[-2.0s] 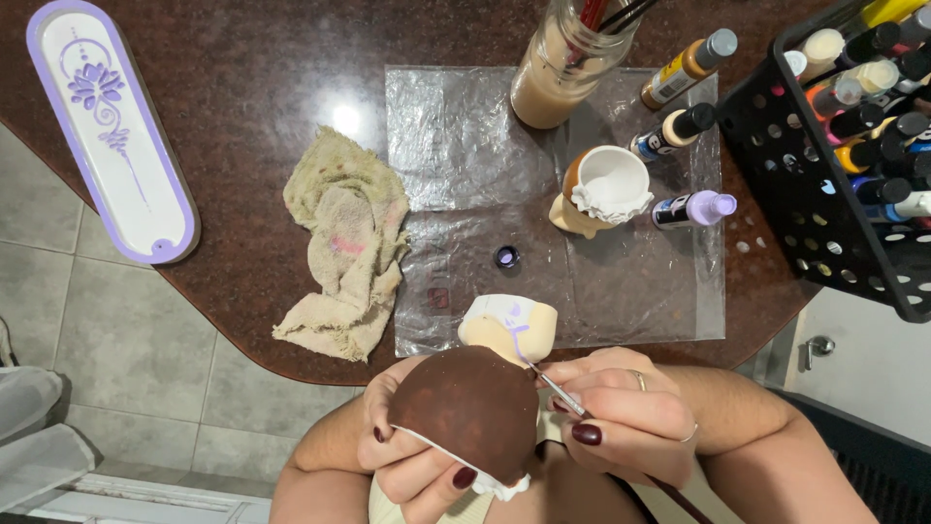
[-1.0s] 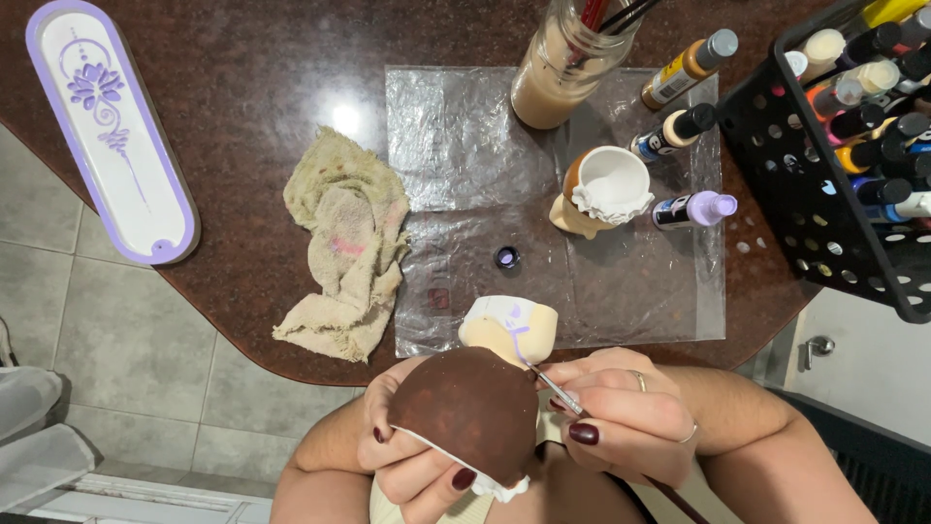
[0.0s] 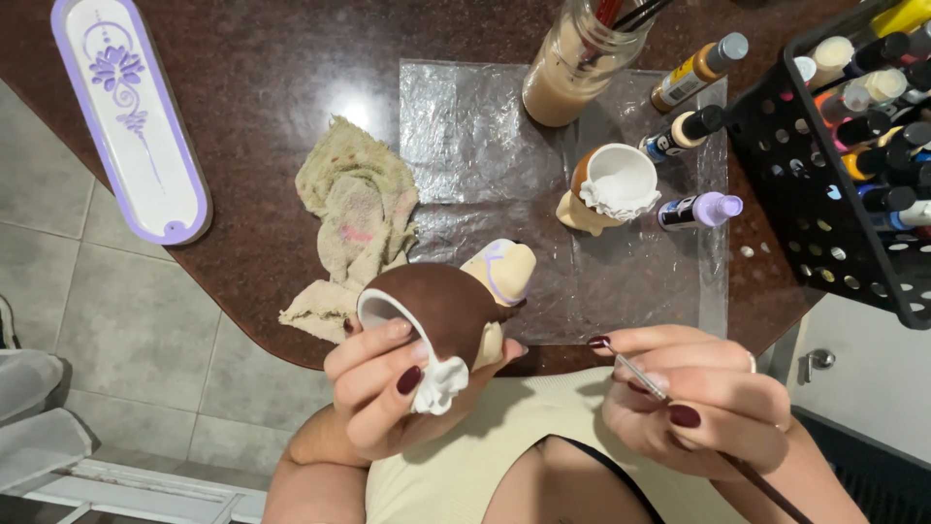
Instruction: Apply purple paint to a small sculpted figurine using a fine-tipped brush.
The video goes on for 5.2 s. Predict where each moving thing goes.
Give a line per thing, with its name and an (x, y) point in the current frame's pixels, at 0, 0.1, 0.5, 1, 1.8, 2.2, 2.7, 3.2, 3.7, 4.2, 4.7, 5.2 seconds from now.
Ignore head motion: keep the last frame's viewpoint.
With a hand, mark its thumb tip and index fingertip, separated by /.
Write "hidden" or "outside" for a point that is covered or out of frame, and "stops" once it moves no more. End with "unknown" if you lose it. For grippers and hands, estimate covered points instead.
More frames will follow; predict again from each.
girl figurine planter with dark brown hair: (444, 320) (442, 318) (443, 305) (440, 307) (450, 331) (463, 317) (450, 335) (458, 338) stops
fine-tipped paintbrush with brown handle: (713, 444) (708, 438) (624, 262) (578, 250) (824, 372) (772, 227) (696, 214) (633, 215) (623, 212) (617, 212) stops
left hand: (512, 361)/(411, 392) (506, 361)/(407, 384) (500, 349)/(408, 370) (498, 348)/(402, 368) (504, 368)/(410, 397) (501, 386)/(408, 355) (482, 414)/(388, 359) (474, 422)/(398, 336) stops
right hand: (626, 374)/(688, 391) (654, 402)/(691, 392) (557, 265)/(553, 253) (530, 254)/(528, 242) (750, 342)/(762, 322) (663, 282)/(668, 263) (582, 313)/(573, 283) (574, 312)/(565, 301) (560, 311)/(548, 302) (554, 315)/(542, 308) stops

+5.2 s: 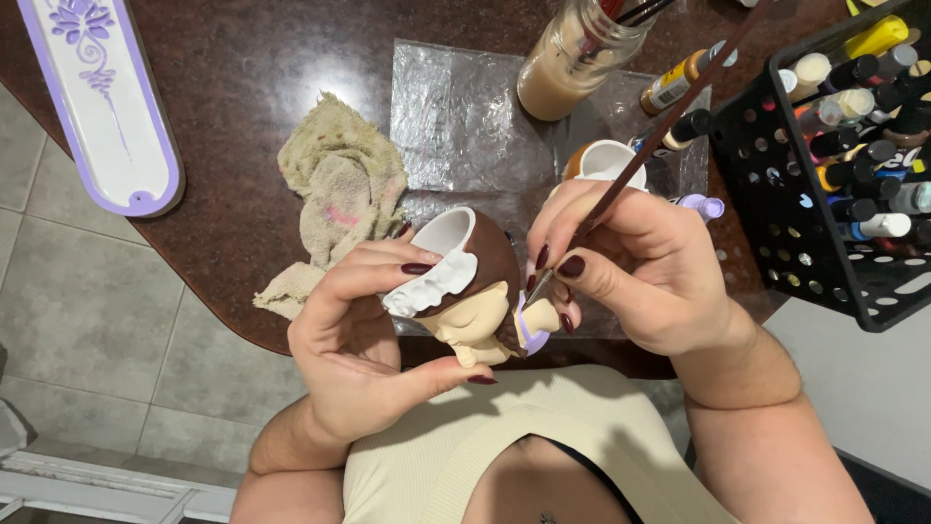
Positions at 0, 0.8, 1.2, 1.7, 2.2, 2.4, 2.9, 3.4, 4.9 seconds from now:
girl figurine planter with dark brown hair: (473, 291) (474, 291) (474, 292) (474, 292) (474, 292) (474, 293) (476, 296) (474, 306) (452, 298)
fine-tipped paintbrush with brown handle: (633, 164) (631, 166) (629, 166) (627, 166) (625, 167) (624, 167) (623, 169) (683, 204) (634, 412)
left hand: (478, 375)/(416, 285) (481, 375)/(417, 285) (481, 376)/(416, 286) (481, 376)/(416, 286) (483, 376)/(418, 286) (482, 378)/(418, 288) (482, 380)/(418, 289) (485, 388)/(422, 323) (482, 350)/(426, 361)
right hand: (568, 262)/(555, 260) (570, 257)/(556, 255) (571, 257)/(558, 256) (568, 258)/(553, 256) (569, 254)/(554, 252) (570, 252)/(555, 251) (569, 259)/(554, 257) (621, 255)/(608, 250) (564, 370)/(595, 358)

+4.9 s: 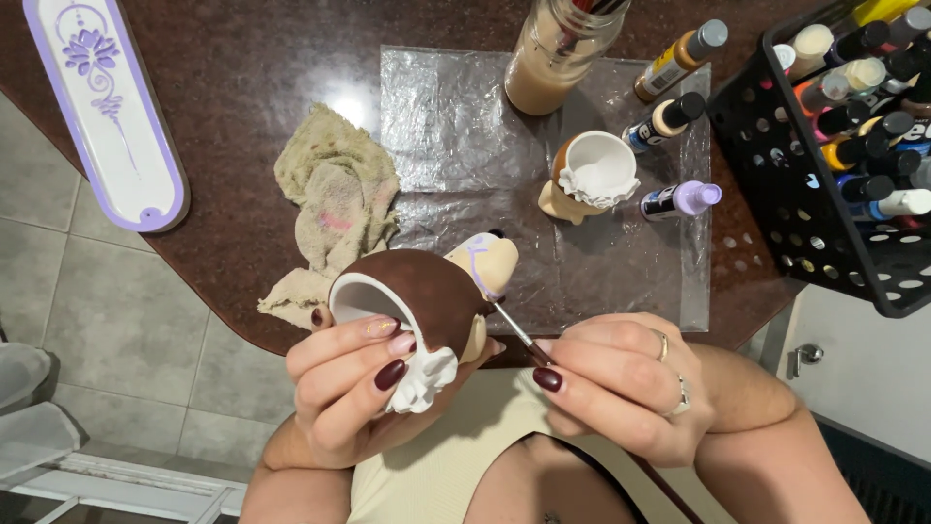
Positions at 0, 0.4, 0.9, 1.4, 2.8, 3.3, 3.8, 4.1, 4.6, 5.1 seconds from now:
right hand: (535, 379)/(561, 368) (538, 379)/(551, 368) (536, 377)/(554, 363) (538, 381)/(556, 365) (541, 389)/(566, 371) (539, 383)/(563, 367) (544, 382)/(568, 367) (545, 396)/(565, 373) (541, 388)/(564, 372) (544, 381)/(568, 367)

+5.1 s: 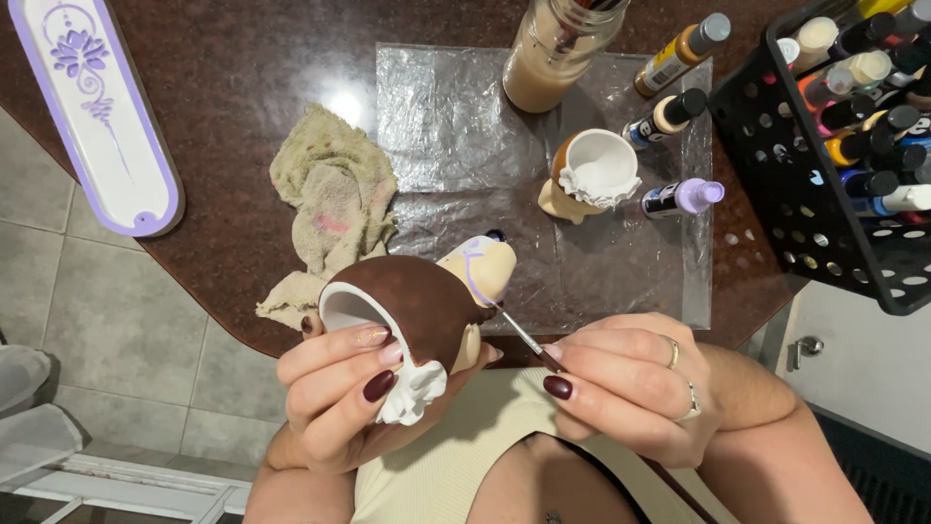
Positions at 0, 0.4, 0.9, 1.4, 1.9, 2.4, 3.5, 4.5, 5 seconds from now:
girl figurine planter with dark brown hair: (417, 314) (416, 314) (416, 314) (416, 314) (416, 315) (413, 311) (407, 275) (412, 237) (410, 238)
fine-tipped paintbrush with brown handle: (617, 428) (615, 428) (617, 431) (622, 429) (618, 430) (627, 432) (693, 409) (621, 265) (577, 264)
left hand: (464, 361)/(376, 388) (467, 361)/(376, 388) (469, 364)/(373, 387) (470, 365)/(375, 388) (471, 364)/(373, 389) (473, 371)/(363, 382) (445, 357)/(334, 293) (427, 300)/(340, 253) (432, 298)/(344, 256)
right hand: (545, 385)/(569, 372) (542, 387)/(564, 373) (544, 397)/(567, 374) (546, 392)/(568, 375) (544, 398)/(567, 376) (551, 399)/(573, 376) (584, 371)/(602, 348) (574, 260)/(573, 250) (524, 260)/(526, 249)

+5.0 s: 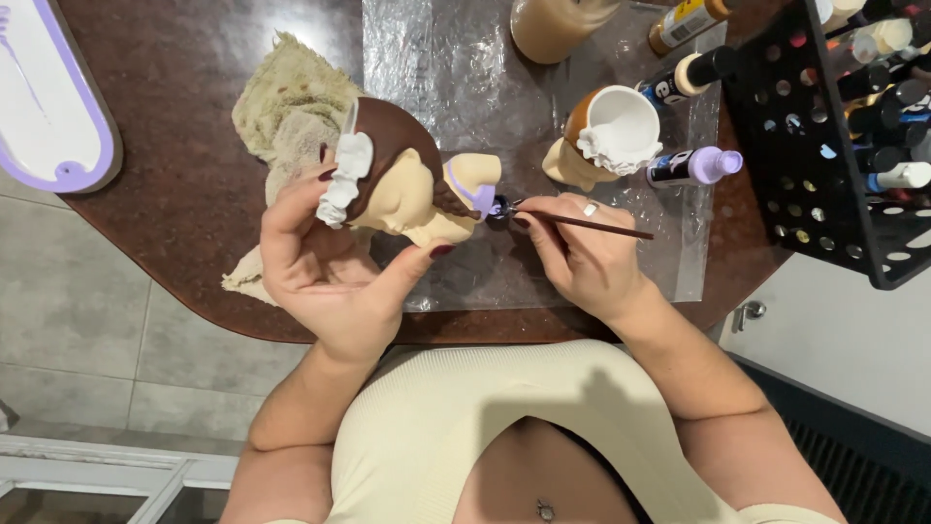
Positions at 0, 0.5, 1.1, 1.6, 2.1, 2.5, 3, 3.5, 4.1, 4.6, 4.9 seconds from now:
girl figurine planter with dark brown hair: (407, 179) (412, 179) (421, 198) stops
fine-tipped paintbrush with brown handle: (579, 223) (607, 219) (648, 351) (626, 346) (629, 344) (630, 343) (631, 344) (638, 344) (639, 341) (640, 352) (637, 356)
left hand: (427, 250)/(329, 195) (436, 251)/(342, 197) (427, 263)/(353, 188) (425, 269)/(352, 192) (427, 270)/(354, 193) (428, 274)/(354, 195) stops
right hand: (521, 216)/(527, 204) (555, 208)/(555, 200) (573, 286)/(585, 279) (553, 286)/(561, 280) (554, 286)/(560, 279) (555, 284)/(563, 278) (555, 286)/(563, 280) (557, 284)/(568, 278) (562, 282)/(571, 277) (560, 287)/(569, 282) (555, 290)/(565, 283)

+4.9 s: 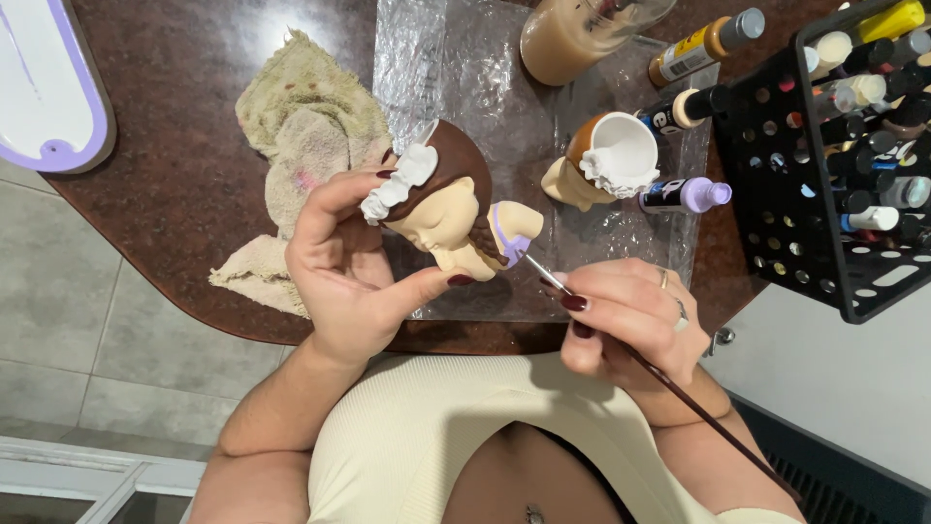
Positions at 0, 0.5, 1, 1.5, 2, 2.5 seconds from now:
fine-tipped paintbrush with brown handle: (649, 367) (636, 369) (642, 371) (668, 382) (670, 388) (622, 233)
left hand: (448, 278)/(384, 193) (448, 277)/(382, 192) (447, 278)/(383, 194) (448, 279)/(383, 195) (444, 276)/(378, 191) (438, 262)/(367, 173)
right hand: (568, 298)/(586, 293) (565, 301)/(581, 298) (565, 305)/(585, 299) (573, 305)/(597, 302) (581, 311)/(598, 306) (557, 224)/(555, 215)

